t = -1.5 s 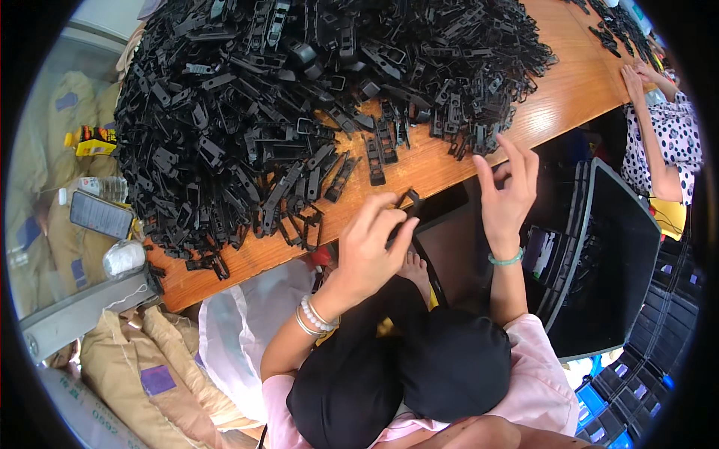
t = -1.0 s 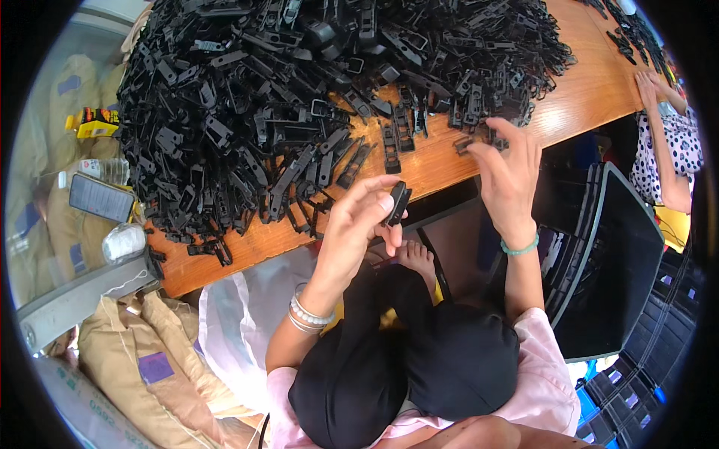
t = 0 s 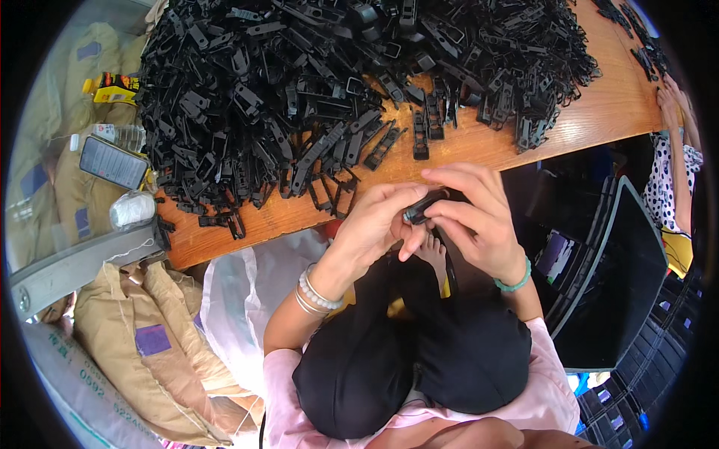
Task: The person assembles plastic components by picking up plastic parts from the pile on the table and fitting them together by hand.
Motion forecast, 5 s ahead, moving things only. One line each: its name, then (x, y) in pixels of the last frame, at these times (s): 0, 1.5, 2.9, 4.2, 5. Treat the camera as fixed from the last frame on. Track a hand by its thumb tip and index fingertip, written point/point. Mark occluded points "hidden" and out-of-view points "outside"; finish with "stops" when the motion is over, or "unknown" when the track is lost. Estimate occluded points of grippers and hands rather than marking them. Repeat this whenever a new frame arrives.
black plastic buckle frame: (425, 208) (433, 209) (424, 152) (481, 144) (371, 177)
left hand: (418, 182)/(438, 198) (444, 219)/(439, 210) (322, 34)/(326, 23) (333, 142)/(336, 122) (316, 108)/(326, 86)
right hand: (438, 224)/(436, 208) (450, 213)/(445, 195) (435, 163)/(438, 146) (481, 160)/(487, 142) (385, 183)/(384, 166)

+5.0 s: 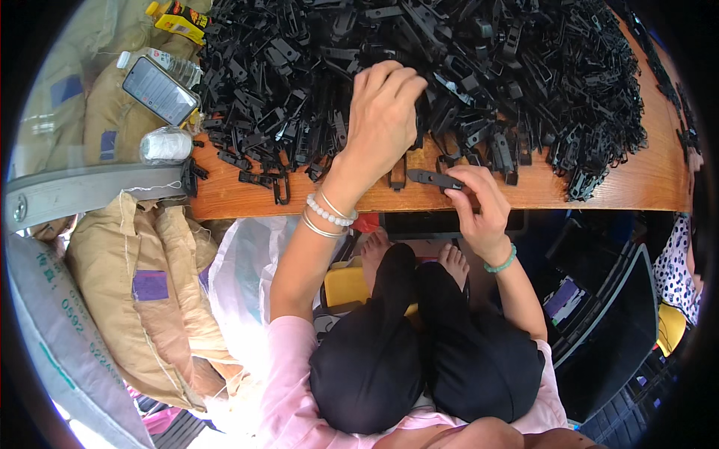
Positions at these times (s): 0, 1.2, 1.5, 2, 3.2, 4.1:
black plastic buckle frame: (436, 180) (440, 170) (440, 175) (455, 209) (451, 248) hidden
black plastic buckle lever: hidden hidden (376, 31) (449, 181) (447, 239) hidden
black plastic buckle frame: (398, 172) (398, 172) (398, 172) (398, 172) (398, 172) (460, 205)
left hand: (401, 98)/(418, 81) (419, 72)/(424, 63) (391, 47)/(388, 42) (432, 183)/(444, 165) (440, 266)/(445, 236) (446, 219)/(445, 206)
right hand: (446, 189)/(452, 173) (451, 181)/(456, 164) (451, 184)/(456, 168) (468, 218)/(475, 196) (462, 255)/(462, 232) (557, 168)/(562, 161)

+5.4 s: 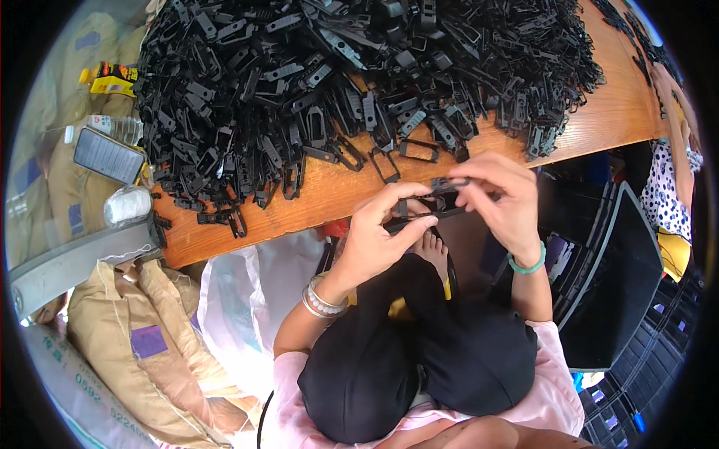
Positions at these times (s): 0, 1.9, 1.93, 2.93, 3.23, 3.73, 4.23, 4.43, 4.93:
black plastic buckle frame: (420, 207) (424, 206) (422, 206) (404, 190) (405, 190) (405, 187) (431, 207) (422, 217) (410, 208)
black plastic buckle cover: hidden hidden hidden hidden hidden hidden (386, 197) (409, 203) (402, 195)
left hand: (424, 223)/(422, 191) (314, 147)/(316, 135) (317, 143)/(318, 131) (323, 114)/(331, 91) (338, 115)/(349, 97) (411, 88)/(405, 71) (369, 184)/(374, 155) (392, 189)/(400, 166) (375, 189)/(399, 194)
right hand: (462, 180)/(452, 170) (440, 210)/(433, 203) (437, 209)/(430, 203) (416, 194)/(412, 194) (416, 195)/(412, 194) (416, 192)/(412, 190) (445, 206)/(433, 204) (439, 209)/(423, 205) (428, 205)/(423, 196)

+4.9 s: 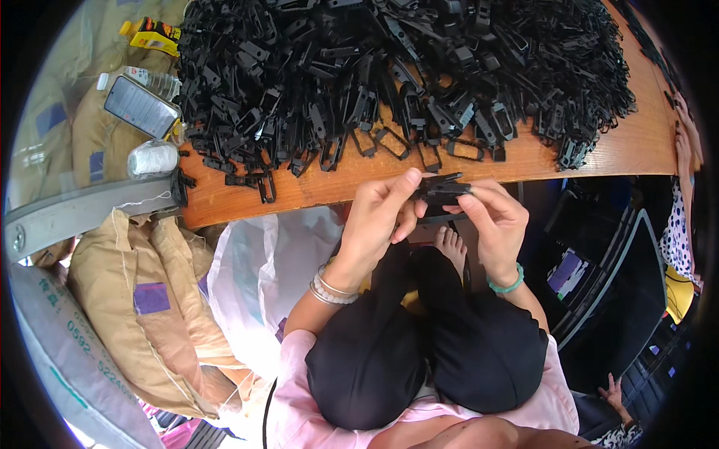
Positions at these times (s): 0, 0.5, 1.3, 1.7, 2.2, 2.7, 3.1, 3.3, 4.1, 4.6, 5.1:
black plastic buckle frame: (446, 195) (443, 198) (435, 193) (448, 188) (456, 200) (443, 226) hidden hidden hidden hidden hidden
black plastic buckle lever: hidden hidden (373, 58) (418, 128) (454, 180) (439, 220) hidden hidden hidden hidden hidden
black plastic buckle frame: (391, 143) (391, 143) (391, 143) (391, 143) (391, 143) (391, 143) (398, 143) (395, 145) (473, 197) (474, 203) (462, 193)
small black plastic insert: hidden hidden hidden hidden hidden hidden hidden hidden hidden (550, 156) (519, 168)
left hand: (414, 172)/(434, 183) (452, 203)/(454, 190) (375, 77)/(381, 66) (411, 122)/(420, 107) (447, 212)/(452, 165) (435, 235)/(437, 208) (384, 159)/(394, 148) (382, 161)/(387, 153) (446, 212)/(465, 185) (457, 219)/(467, 191) (451, 206)/(457, 181)
right hand: (461, 197)/(457, 188) (457, 211)/(463, 200) (450, 202)/(449, 193) (462, 197)/(459, 185) (471, 201)/(476, 179) (467, 231)/(459, 214) (489, 199)/(486, 188) (532, 144)/(534, 135) (556, 161)/(574, 152) (543, 163)/(561, 144) (526, 180)/(530, 152)

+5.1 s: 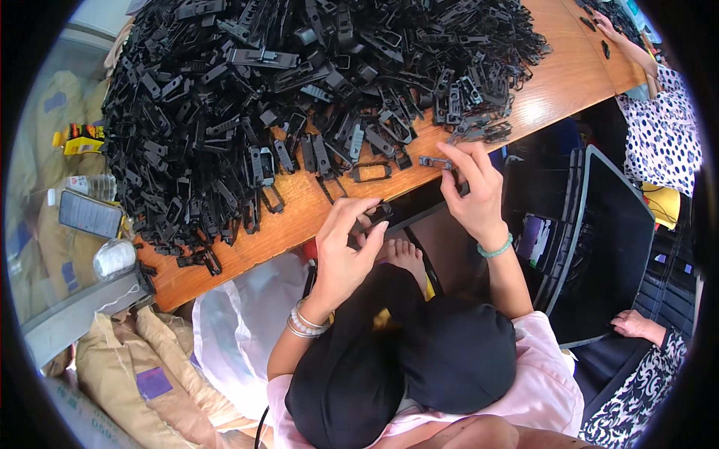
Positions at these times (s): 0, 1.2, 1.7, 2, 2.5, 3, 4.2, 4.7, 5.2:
black plastic buckle frame: (376, 214) (383, 218) (373, 222) (361, 209) (367, 217) (360, 220) (364, 203) (370, 215) (372, 224)
small black plastic insert: (436, 163) (371, 221) hidden hidden hidden hidden hidden hidden hidden
black plastic buckle cover: hidden hidden (299, 141) (273, 146) (354, 211) (356, 213) hidden hidden hidden
black plastic buckle lever: hidden hidden hidden hidden hidden hidden (279, 139) (356, 197) (354, 195)
left hand: (379, 225)/(375, 200) (383, 230)/(373, 204) (301, 145)/(293, 136) (280, 153)/(278, 154) (345, 218)/(351, 209) (377, 220)/(373, 210) (264, 141)/(265, 150) (336, 217)/(345, 178) (331, 222)/(341, 176)
right hand: (449, 170)/(441, 144) (397, 230)/(393, 218) (393, 223)/(388, 218) (380, 221)/(378, 211) (388, 203)/(381, 206) (384, 223)/(386, 218) (381, 209)/(374, 195) (394, 217)/(385, 195) (396, 222)/(392, 201)

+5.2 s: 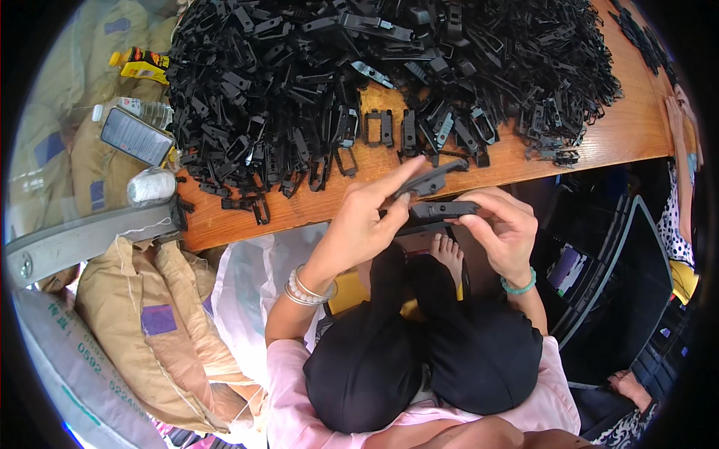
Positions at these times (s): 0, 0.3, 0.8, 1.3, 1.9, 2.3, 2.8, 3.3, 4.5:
black plastic buckle lever: (431, 178) (432, 188) (442, 210) hidden hidden hidden hidden hidden hidden
black plastic buckle frame: (373, 128) (373, 128) (373, 128) (373, 128) (375, 120) (366, 107) (426, 180) (453, 223) (436, 222)
small black plastic insert: hidden hidden hidden hidden hidden (529, 159) (521, 169) (461, 213) (439, 215)
left hand: (402, 199)/(424, 157) (402, 211)/(426, 172) (435, 234)/(437, 196) (362, 151)/(357, 147) (375, 134)/(366, 133) (368, 121)/(358, 127) (415, 187)/(421, 158) (435, 212)/(429, 199) (426, 207)/(453, 204)
right hand: (461, 215)/(463, 194) (462, 218)/(463, 198) (462, 221)/(460, 192) (452, 228)/(448, 209) (526, 174)/(532, 165) (521, 159)/(533, 151) (511, 183)/(517, 177) (453, 234)/(456, 223) (458, 224)/(448, 218)

